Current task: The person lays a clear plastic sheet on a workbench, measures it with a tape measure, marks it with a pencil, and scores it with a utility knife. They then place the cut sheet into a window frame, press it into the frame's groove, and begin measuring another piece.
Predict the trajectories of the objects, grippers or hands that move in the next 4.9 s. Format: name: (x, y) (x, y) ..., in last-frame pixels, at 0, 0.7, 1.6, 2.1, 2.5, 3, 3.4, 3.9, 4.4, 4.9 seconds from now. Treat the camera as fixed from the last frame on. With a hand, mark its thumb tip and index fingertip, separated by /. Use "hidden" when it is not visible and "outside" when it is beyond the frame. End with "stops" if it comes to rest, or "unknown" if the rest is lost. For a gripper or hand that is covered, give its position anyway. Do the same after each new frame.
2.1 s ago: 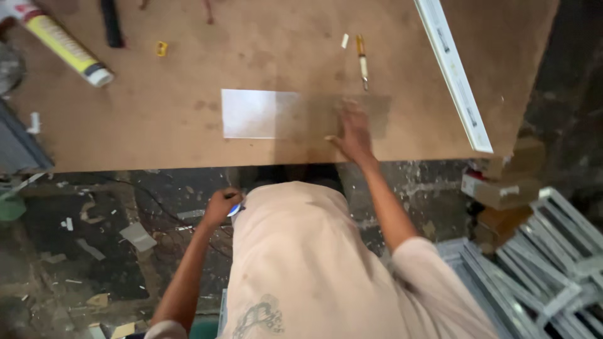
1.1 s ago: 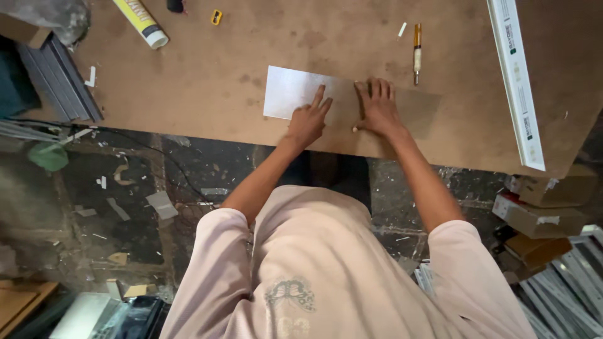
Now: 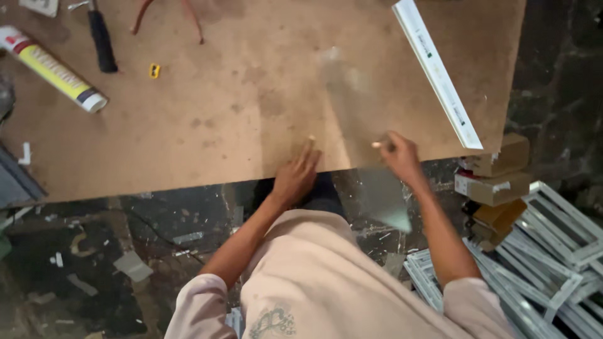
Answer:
clear rectangular sheet: (363, 141) (357, 175) (338, 153) (333, 156) stops
blue tape measure: hidden (279, 216) (276, 207) (275, 202) (322, 214) (341, 201) (345, 197) (277, 175) (264, 152) (246, 153)
left hand: (311, 169)/(317, 150) (284, 201)/(287, 194) (274, 180)/(274, 155) (286, 179)/(278, 177) (334, 218)/(320, 200) (350, 203)/(341, 183) (355, 202)/(339, 172) (288, 173)/(282, 166) (271, 149)/(266, 143) (255, 146)/(246, 144)
right hand: (379, 145)/(379, 141) (365, 158)/(372, 166) (343, 169)/(366, 153) (332, 190)/(334, 183) (343, 215)/(335, 209) (352, 197)/(347, 188) (346, 194)/(344, 189) (397, 134)/(399, 133) (407, 125)/(410, 130) (377, 97)/(381, 93)

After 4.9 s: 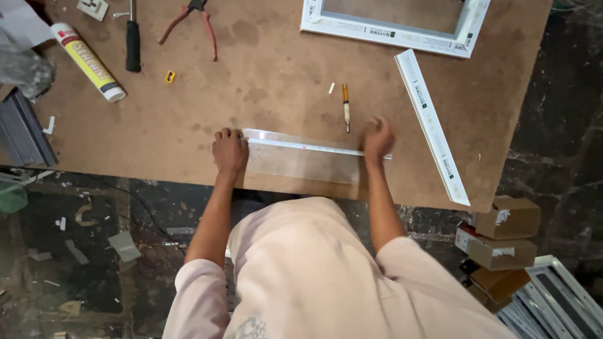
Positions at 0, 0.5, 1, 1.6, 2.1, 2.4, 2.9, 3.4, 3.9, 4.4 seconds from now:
blue tape measure: (239, 140) (246, 134) (253, 137) (238, 134) (230, 130) (235, 133) (237, 148) (231, 153) stops
short white pencil: (332, 89) (317, 97) (335, 167) (342, 166) (341, 161) (344, 160) (300, 170) (278, 162) (277, 159) (274, 156)
left hand: (248, 135)/(241, 131) (257, 130)/(241, 120) (262, 133)/(248, 128) (252, 132)/(245, 126) (240, 124)/(235, 118) (243, 128)/(242, 123) (249, 145)/(243, 139) (246, 150)/(242, 146) stops
right hand: (373, 113)/(378, 109) (312, 80)/(313, 95) (343, 152)/(336, 158) (343, 152)/(338, 155) (345, 148)/(337, 153) (350, 150)/(343, 155) (297, 168)/(299, 166) (278, 165)/(281, 161) (277, 162)/(280, 158) (275, 159)/(277, 155)

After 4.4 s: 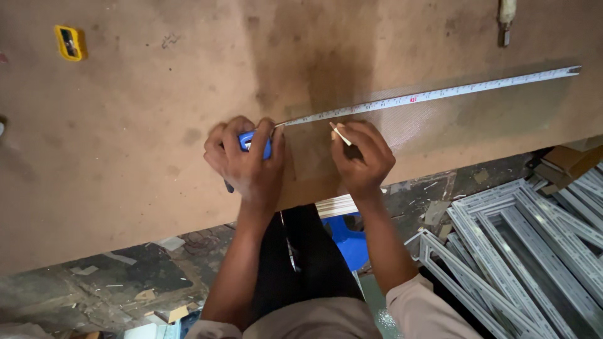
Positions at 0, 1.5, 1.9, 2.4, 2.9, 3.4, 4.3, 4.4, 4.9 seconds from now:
blue tape measure: (255, 144) (255, 146) (253, 145) (250, 144) (248, 144) (266, 165) (262, 186) (260, 183) (252, 176)
short white pencil: (340, 134) (337, 135) (371, 139) (371, 137) (369, 135) (360, 158) (338, 201) stops
left hand: (279, 130)/(271, 125) (280, 132)/(271, 129) (280, 132)/(271, 128) (275, 132)/(267, 128) (273, 134)/(267, 128) (293, 155)/(285, 148) (285, 177)/(282, 172) (284, 176)/(280, 170) (279, 167)/(275, 161)
right hand: (336, 132)/(341, 126) (336, 131)/(340, 130) (368, 134)/(369, 133) (369, 133)/(370, 131) (368, 132)/(368, 130) (361, 155)/(365, 156) (334, 197)/(338, 196) stops

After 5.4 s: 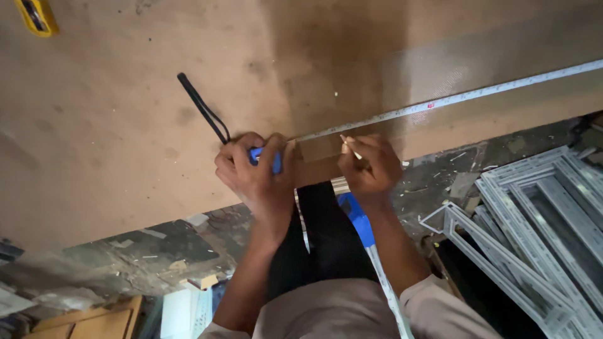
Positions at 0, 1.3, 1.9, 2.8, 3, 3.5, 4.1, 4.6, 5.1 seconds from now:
blue tape measure: (265, 158) (268, 159) (268, 159) (228, 141) (175, 139) (84, 139) (105, 139) stops
short white pencil: (351, 147) (348, 141) (348, 141) (333, 146) (262, 116) (205, 81) stops
long white PVC profile strip: hidden hidden hidden hidden hidden hidden (505, 27) (303, 84) (311, 83)
left hand: (292, 144)/(282, 139) (293, 146)/(282, 143) (292, 145)/(282, 142) (246, 122)/(239, 122) (186, 115)/(196, 121) (95, 127)/(83, 115) (324, 168)/(317, 128) (328, 157)/(313, 89) (336, 164)/(321, 93)
right hand: (346, 141)/(350, 140) (345, 140)/(348, 138) (344, 138)/(347, 137) (333, 148)/(329, 138) (278, 140)/(266, 118) unknown

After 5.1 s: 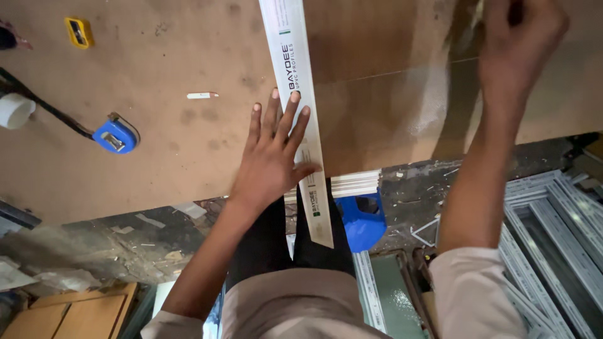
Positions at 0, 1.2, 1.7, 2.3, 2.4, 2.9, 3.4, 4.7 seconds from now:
clear rectangular sheet: (429, 102) (429, 102) (429, 102) (429, 102) (429, 102) (429, 102) (429, 102) (429, 124)
amber-handled cutting tool: (479, 14) (332, 188) (331, 189) (326, 135) (325, 131) (325, 135) (332, 184) (371, 207)
long white PVC profile strip: (297, 99) (292, 77) (292, 77) (290, 68) (288, 67) (286, 66) (291, 70) outside
left hand: (316, 171)/(304, 109) (316, 177)/(306, 116) (315, 180)/(305, 117) (315, 175)/(306, 115) (315, 174)/(307, 115) (315, 173)/(307, 116) (315, 173)/(306, 114) (330, 185)/(308, 151)
right hand: outside/(504, 13) (324, 188)/(329, 167) (323, 189)/(328, 166) (317, 137)/(324, 109) (316, 132)/(323, 104) (316, 137)/(321, 112) (324, 179)/(325, 155) (373, 173)/(345, 180)

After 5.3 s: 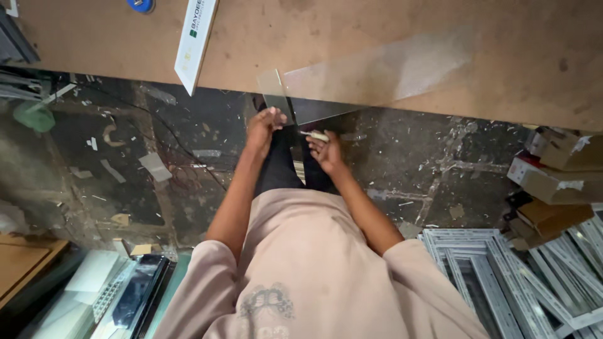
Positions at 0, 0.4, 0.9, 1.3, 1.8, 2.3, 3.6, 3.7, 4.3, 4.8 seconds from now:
clear rectangular sheet: (377, 77) (377, 77) (367, 75) (358, 35) (376, 51) (415, 31) (399, 57) (403, 69) (402, 86) (425, 77)
amber-handled cutting tool: (318, 137) (338, 148) (373, 166) (393, 162) (430, 149) (526, 48) (543, 24) stops
small clear rectangular piece: (274, 95) outside outside outside outside outside outside outside hidden hidden
left hand: (278, 99)/(286, 102) (259, 44)/(240, 39) (295, 90)/(302, 88) (275, 20)/(274, 15) (296, 9)/(310, 7) (320, 9)/(333, 9) (352, 82)/(348, 29) (345, 95)/(347, 53) (345, 99)/(359, 77) (351, 72)/(355, 60)
right hand: (322, 114)/(304, 118) (348, 139)/(332, 136) (385, 165)/(374, 152) (401, 164)/(393, 150) (423, 150)/(442, 134) (529, 49)/(547, 24) (428, 102)/(461, 55) (434, 109)/(464, 67) (425, 123)/(437, 87) (436, 105)/(437, 72)

